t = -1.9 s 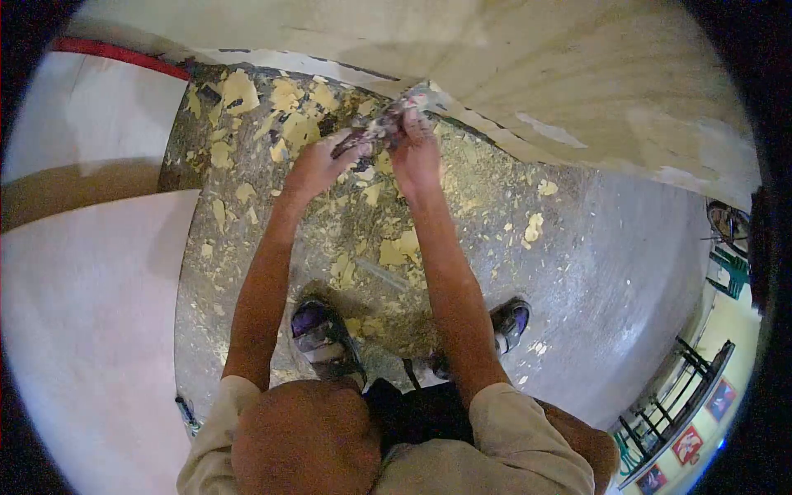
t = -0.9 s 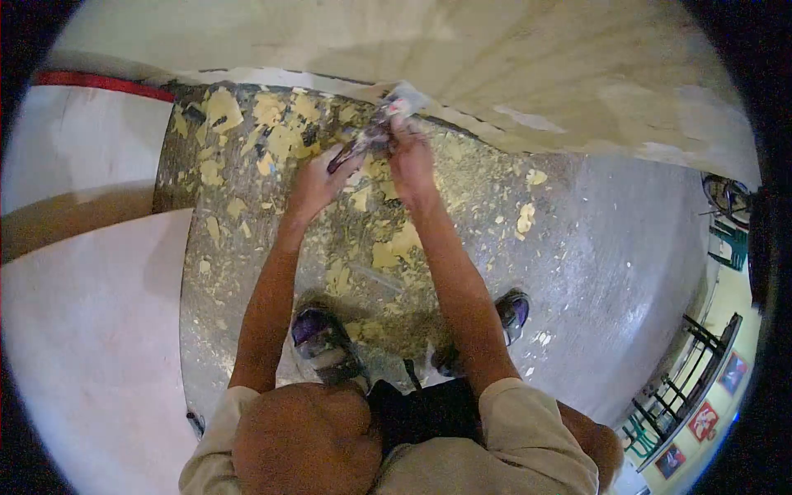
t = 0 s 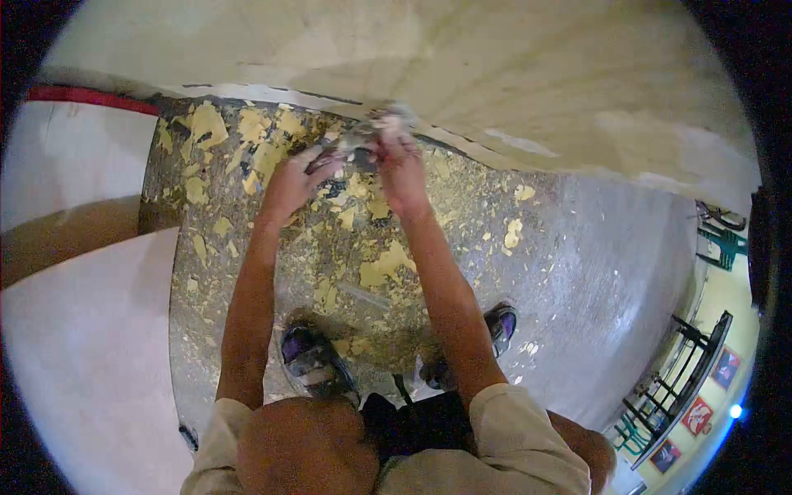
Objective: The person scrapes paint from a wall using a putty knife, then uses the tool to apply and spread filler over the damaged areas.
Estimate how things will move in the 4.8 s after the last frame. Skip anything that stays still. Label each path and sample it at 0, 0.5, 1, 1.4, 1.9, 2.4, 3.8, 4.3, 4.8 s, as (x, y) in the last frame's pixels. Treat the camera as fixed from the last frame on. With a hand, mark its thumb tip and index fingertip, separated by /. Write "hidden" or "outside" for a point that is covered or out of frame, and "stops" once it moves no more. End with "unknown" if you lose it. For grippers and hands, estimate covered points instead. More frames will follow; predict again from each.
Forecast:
putty knife with dark red handle: (359, 139) (403, 147) (367, 157) (370, 141) (369, 141) (392, 153) (398, 156) (426, 190) (525, 262)
left hand: (340, 162)/(329, 151) (379, 173)/(360, 164) (351, 193)/(340, 193) (353, 171)/(336, 167) (353, 171)/(330, 171) (381, 189)/(364, 196) (378, 190)/(364, 174) (410, 224)/(410, 235) (371, 279)/(405, 251)
right hand: (389, 128)/(383, 127) (427, 144)/(416, 136) (391, 151)/(388, 144) (399, 131)/(395, 131) (401, 128)/(395, 133) (426, 141)/(418, 142) (429, 141)/(423, 135) (444, 186)/(431, 180) (555, 297)/(554, 269)

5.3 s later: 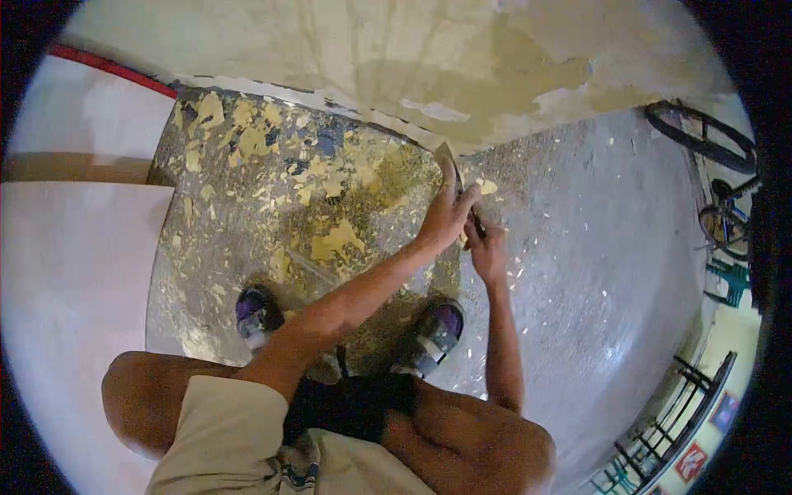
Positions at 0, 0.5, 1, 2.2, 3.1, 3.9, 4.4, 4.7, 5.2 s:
putty knife with dark red handle: (460, 189) (452, 174) (459, 178) (455, 182) (467, 195) (532, 196) (526, 197) (527, 206) (528, 202)
left hand: (478, 188)/(442, 155) (464, 175)/(429, 141) (463, 181)/(435, 147) (432, 143)/(445, 155) (451, 160)/(461, 166) (511, 165)/(526, 177) (499, 163)/(515, 174) (483, 168)/(523, 182) (503, 163)/(523, 178)
right hand: (465, 223)/(470, 202) (463, 198)/(464, 178) (468, 204)/(468, 190) (463, 201)/(467, 186) (467, 220)/(470, 212) (539, 228)/(554, 211) (533, 232)/(542, 215) (538, 246)/(556, 225) (540, 246)/(553, 221)

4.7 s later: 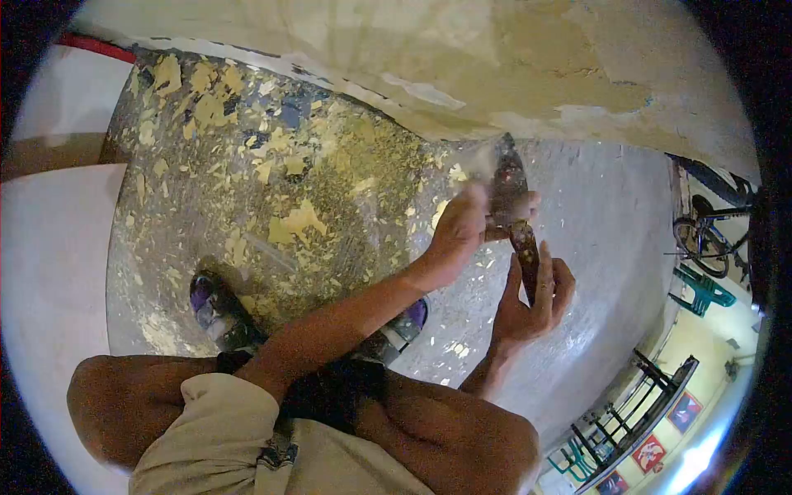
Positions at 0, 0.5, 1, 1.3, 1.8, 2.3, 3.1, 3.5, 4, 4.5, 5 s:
putty knife with dark red handle: (517, 217) (518, 212) (516, 207) (523, 212) (474, 178) (427, 176) (398, 121) (415, 130) (405, 133) (420, 140) (463, 152)
left hand: (474, 170)/(514, 187) (495, 163)/(514, 181) (492, 160)/(510, 176) (500, 163)/(517, 182) (441, 129)/(464, 146) (420, 183)/(418, 153) (371, 145)/(349, 127) (384, 147)/(361, 134) (387, 154)/(362, 149) (400, 159)/(377, 149) (443, 170)/(421, 153)
right hand: (522, 259)/(546, 244) (524, 261)/(544, 238) (521, 254)/(535, 233) (529, 263)/(545, 244) (495, 228)/(508, 204) (426, 188)/(424, 184) (443, 122)/(431, 111) (459, 128)/(448, 117) (450, 129)/(439, 122) (457, 137)/(448, 129) (508, 149)/(495, 133)

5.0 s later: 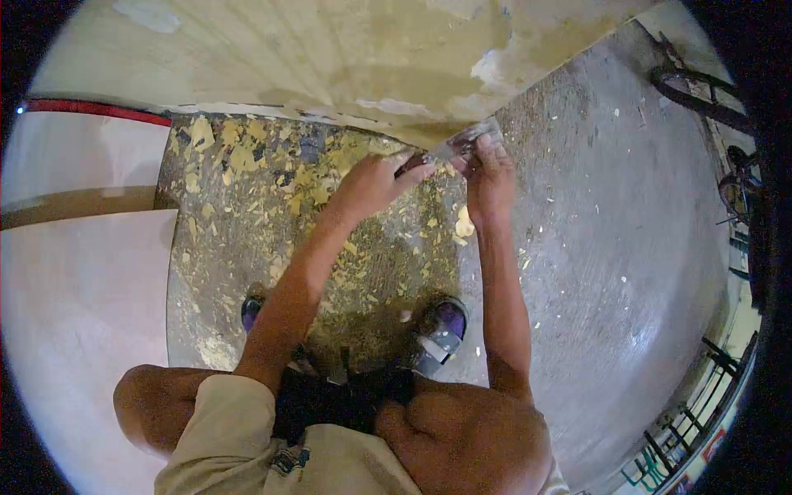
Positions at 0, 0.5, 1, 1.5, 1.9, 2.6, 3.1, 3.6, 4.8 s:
putty knife with dark red handle: (445, 151) (408, 164) (443, 158) (435, 171) (449, 168) (471, 169) (470, 175) (470, 175) (426, 150)
left hand: (429, 171)/(413, 162) (396, 185)/(387, 189) (430, 176)/(409, 175) (429, 182)/(435, 213) (454, 183)/(466, 211) (455, 176)/(469, 185) (439, 124)/(463, 137) (439, 125)/(465, 137) (390, 113)/(419, 116)
right hand: (484, 136)/(472, 126) (438, 142)/(431, 149) (485, 143)/(471, 136) (452, 135)/(463, 161) (451, 129)/(456, 132) (477, 211)/(490, 191) (478, 216)/(491, 199) (483, 218)/(496, 204) (445, 192)/(458, 169)

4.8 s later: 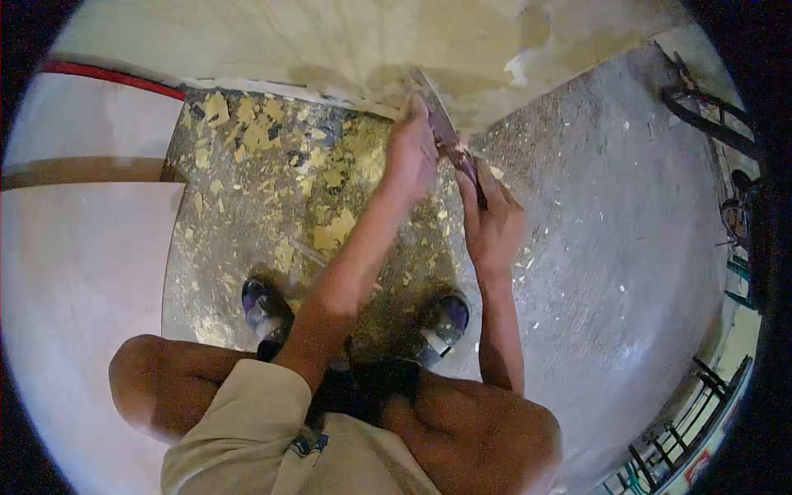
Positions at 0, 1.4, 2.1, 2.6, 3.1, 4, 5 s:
putty knife with dark red handle: (449, 139) (411, 121) (410, 139) (416, 111) (418, 128) (431, 132) (420, 150)
left hand: (418, 100)/(445, 106) (386, 98)/(417, 113) (412, 119)/(396, 116) (405, 108)/(395, 94) (409, 118)/(398, 106) (426, 111)/(425, 123) (426, 121)/(421, 128)
right hand: (466, 180)/(480, 160) (437, 164)/(451, 147) (394, 170)/(396, 161) (395, 131)/(388, 130) (412, 130)/(406, 130) (435, 139)/(437, 151) (435, 151)/(440, 146)

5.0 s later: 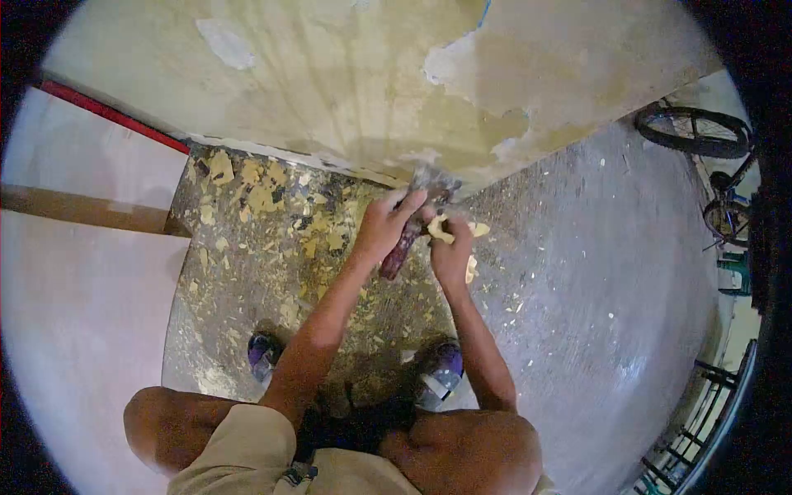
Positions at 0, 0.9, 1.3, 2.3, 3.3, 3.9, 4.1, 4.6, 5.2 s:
putty knife with dark red handle: (417, 218) (401, 182) (415, 185) (420, 187) (436, 215) (443, 218) stops
left hand: (423, 194)/(417, 198) (400, 188)/(369, 192) (408, 194)/(375, 201) (421, 201)/(390, 210) (436, 206)/(436, 232) (443, 211)/(443, 235) (443, 207)/(438, 236) (445, 201)/(440, 229) (445, 210)/(441, 235)
right hand: (430, 218)/(434, 212) (421, 183)/(414, 177) (438, 185)/(432, 178) (444, 187)/(438, 181) (460, 197)/(455, 200) (468, 197)/(462, 200) (464, 196)/(458, 198) (470, 193)/(465, 196) (473, 198)/(467, 201)

